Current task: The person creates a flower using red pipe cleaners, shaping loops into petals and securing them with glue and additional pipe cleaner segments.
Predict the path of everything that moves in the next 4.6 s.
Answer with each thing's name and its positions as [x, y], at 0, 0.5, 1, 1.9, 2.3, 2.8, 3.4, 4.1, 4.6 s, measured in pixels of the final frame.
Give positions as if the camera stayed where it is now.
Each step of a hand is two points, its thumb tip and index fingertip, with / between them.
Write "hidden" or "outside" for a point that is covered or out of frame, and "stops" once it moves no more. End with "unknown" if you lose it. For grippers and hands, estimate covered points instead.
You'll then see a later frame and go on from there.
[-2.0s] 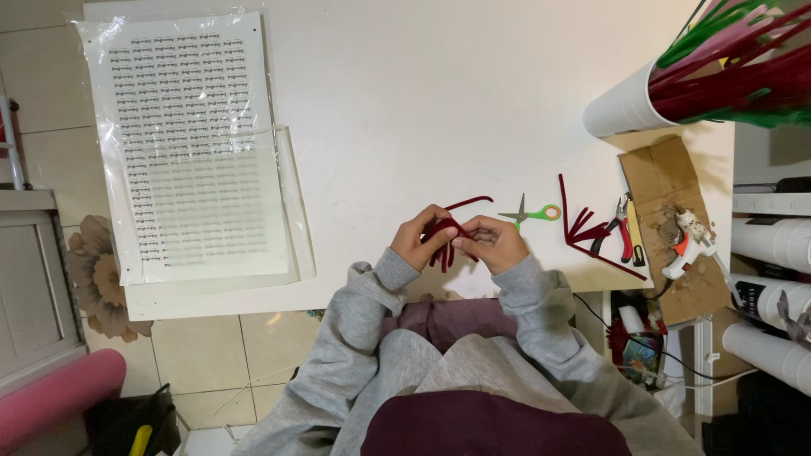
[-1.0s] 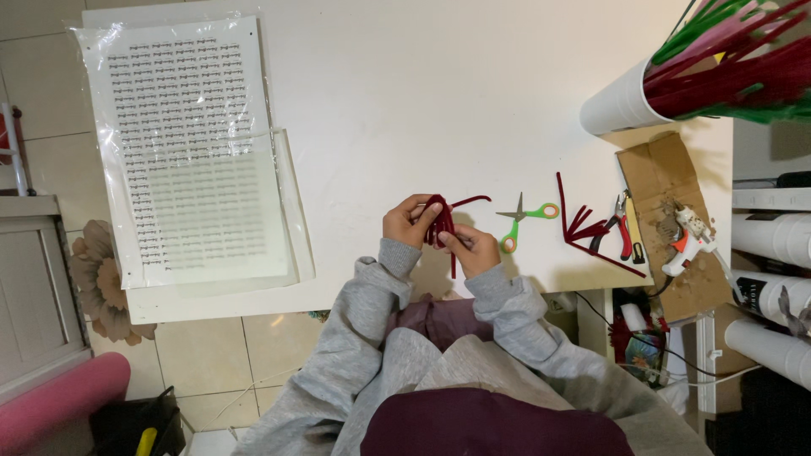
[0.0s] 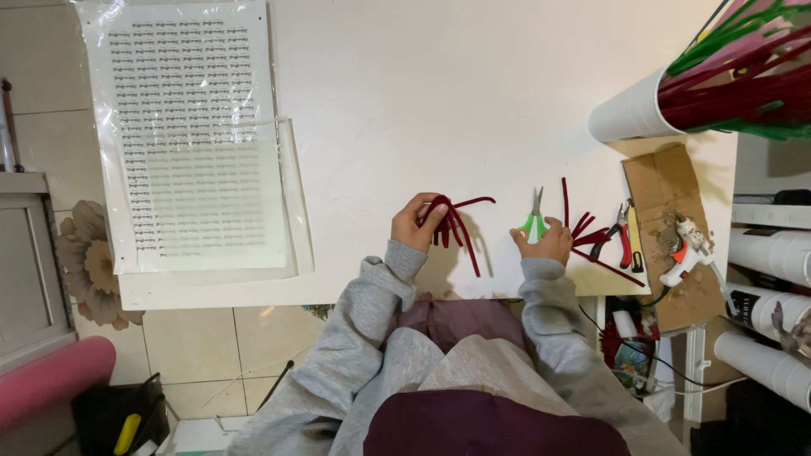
red pipe cleaner petal bundle: [445, 214] [466, 217] [472, 227] [467, 224] [466, 227] [474, 235] stops
left hand: [443, 202]/[444, 196] [471, 211]/[473, 205] [473, 219]/[472, 211] [464, 217]/[465, 201] [460, 224]/[462, 211] [466, 234]/[464, 217] [468, 242]/[468, 223] [473, 239]/[469, 224] [476, 236]/[475, 222]
right hand: [514, 234]/[548, 219] [466, 227]/[468, 240] [471, 246]/[474, 242] [471, 232]/[469, 240] [471, 235]/[472, 231] [476, 243]/[478, 235] [482, 243]/[479, 233] [468, 247]/[473, 242] [465, 250]/[481, 231]

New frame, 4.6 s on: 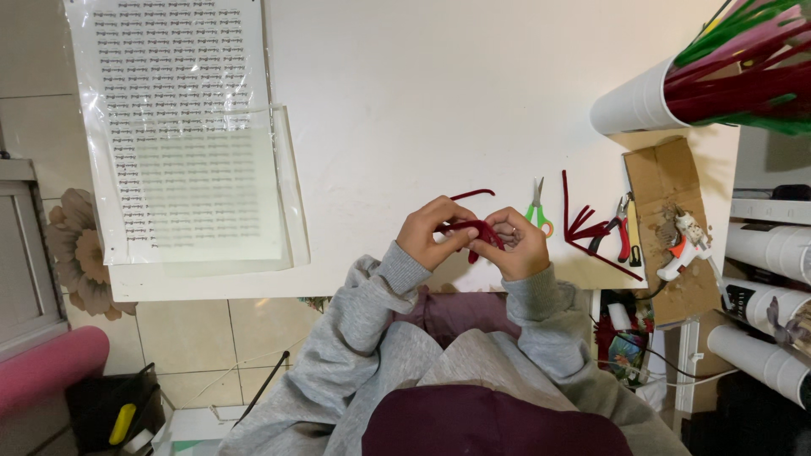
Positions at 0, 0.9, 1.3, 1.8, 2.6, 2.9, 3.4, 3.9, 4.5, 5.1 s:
red pipe cleaner petal bundle: [478, 232] [472, 230] [472, 232] [470, 232] [465, 218] [465, 219] [465, 215] [471, 211] [459, 200] [463, 198]
left hand: [476, 232]/[475, 218] [468, 226]/[467, 215] [473, 225]/[474, 218] [473, 232]/[468, 219] [464, 209]/[462, 198] [465, 210]/[460, 203] [456, 203]/[460, 195] [467, 205]/[468, 194] [462, 182]/[454, 183] [461, 183]/[464, 177]
right hand: [464, 245]/[481, 226] [473, 232]/[476, 226] [473, 229]/[468, 229] [465, 242]/[469, 234] [457, 228]/[452, 237] [460, 228]/[455, 230] [461, 220]/[458, 244] [466, 215]/[458, 237] [463, 213]/[449, 208] [463, 208]/[449, 217]

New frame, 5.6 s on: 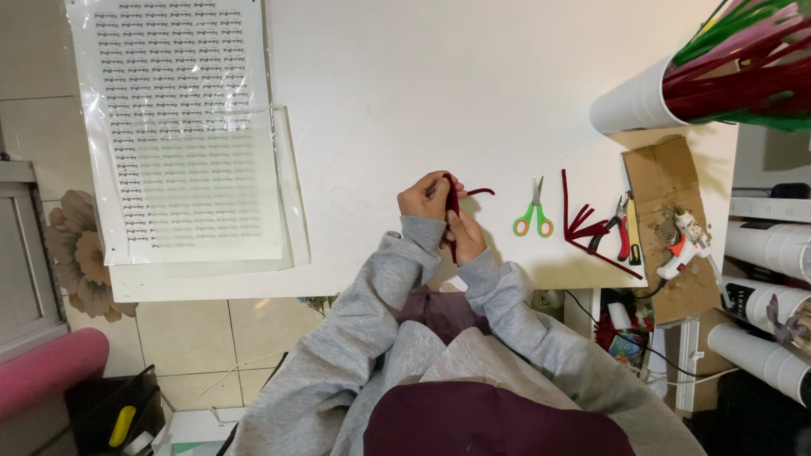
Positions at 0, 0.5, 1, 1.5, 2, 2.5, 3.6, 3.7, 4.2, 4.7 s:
left hand: [448, 180]/[459, 181] [457, 182]/[459, 175] [458, 177]/[463, 169] [460, 199]/[466, 186] [466, 203]/[470, 193] [455, 187]/[467, 200] [454, 195]/[476, 193] [456, 197]/[466, 187] [449, 205]/[469, 195] [460, 216]/[465, 204]
right hand: [451, 214]/[436, 219] [450, 216]/[444, 230] [453, 214]/[444, 229] [469, 217]/[459, 237] [460, 219]/[450, 237] [454, 216]/[439, 212] [457, 211]/[452, 235] [452, 213]/[446, 234] [451, 216]/[445, 237] [465, 221]/[453, 236]

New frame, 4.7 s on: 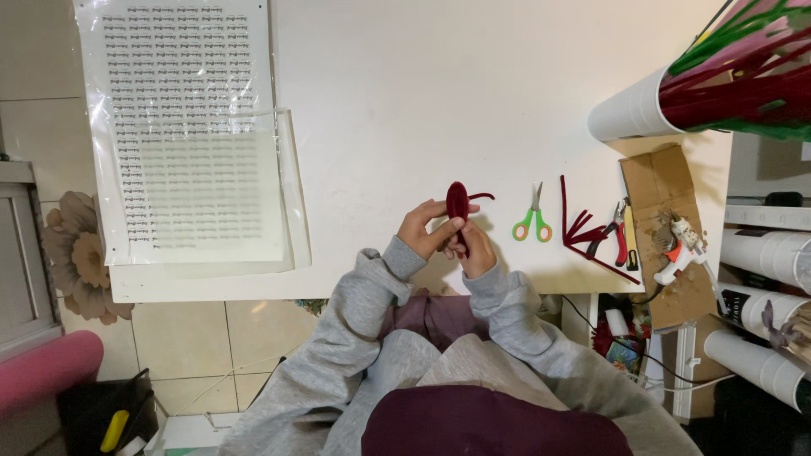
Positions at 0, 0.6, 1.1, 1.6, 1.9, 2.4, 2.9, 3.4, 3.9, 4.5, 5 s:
red pipe cleaner petal bundle: [457, 204] [453, 203] [449, 203] [442, 200] [440, 200] [438, 189] [434, 196] [438, 203] stops
left hand: [464, 218]/[469, 207] [463, 219]/[464, 219] [464, 222]/[455, 220] [463, 220]/[457, 216] [464, 219]/[455, 216] [468, 197]/[461, 199] [458, 201]/[448, 202] [463, 208]/[457, 212] stops
right hand: [467, 225]/[455, 239] [460, 225]/[448, 241] [455, 228]/[446, 244] [458, 224]/[444, 232] [462, 227]/[463, 223] [450, 209]/[451, 204] [454, 228]/[456, 222] [466, 211]/[466, 208] [460, 221]/[462, 216] [458, 214]/[463, 214] [463, 216]/[473, 212]

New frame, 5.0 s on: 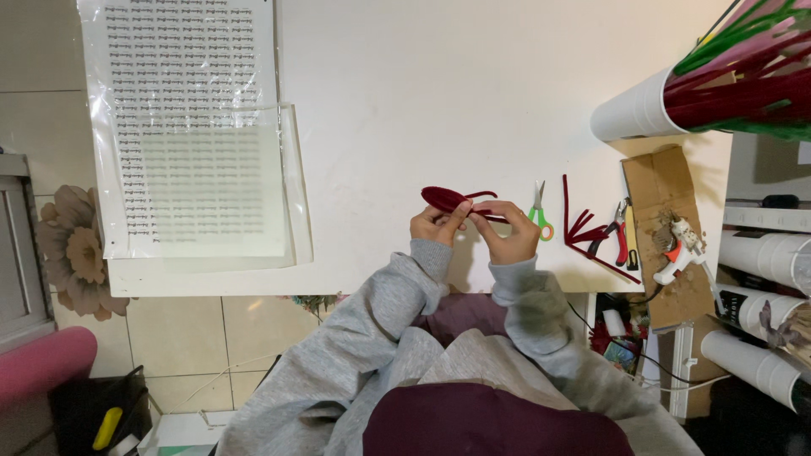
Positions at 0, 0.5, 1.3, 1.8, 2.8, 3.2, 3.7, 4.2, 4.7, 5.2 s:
right hand: [468, 214]/[478, 210] [460, 215]/[467, 213] [475, 210]/[485, 196] [462, 226]/[462, 230] [455, 219]/[458, 226] [456, 223]/[458, 218] [472, 211]/[476, 212] [465, 214]/[471, 207] [462, 218]/[464, 213] [464, 224]/[462, 229]

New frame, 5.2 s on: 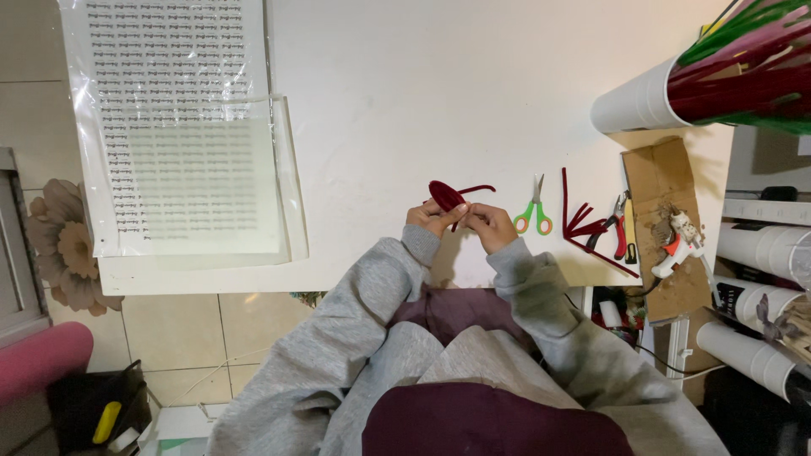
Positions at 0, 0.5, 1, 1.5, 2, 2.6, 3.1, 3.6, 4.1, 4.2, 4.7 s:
red pipe cleaner petal bundle: [447, 198] [455, 189] [458, 197] [461, 192] [464, 188] [459, 195] [460, 201] [467, 199] [466, 199] [463, 199] [454, 193]
left hand: [475, 206]/[463, 207] [477, 202]/[465, 205] [468, 185]/[466, 192] [472, 179]/[473, 190] [478, 172]/[476, 184] [478, 209]/[477, 209] [480, 217]/[475, 212] [489, 216]/[479, 217] [492, 215]/[484, 209] [491, 214]/[479, 208] [480, 201]/[467, 202]
right hand: [461, 217]/[459, 223] [464, 211]/[469, 213] [456, 221]/[468, 225] [458, 219]/[456, 220] [462, 213]/[462, 213] [473, 213]/[468, 214] [477, 223]/[473, 220] [482, 218]/[488, 216] [485, 205]/[493, 208] [479, 200]/[481, 208] [481, 218]/[485, 201]

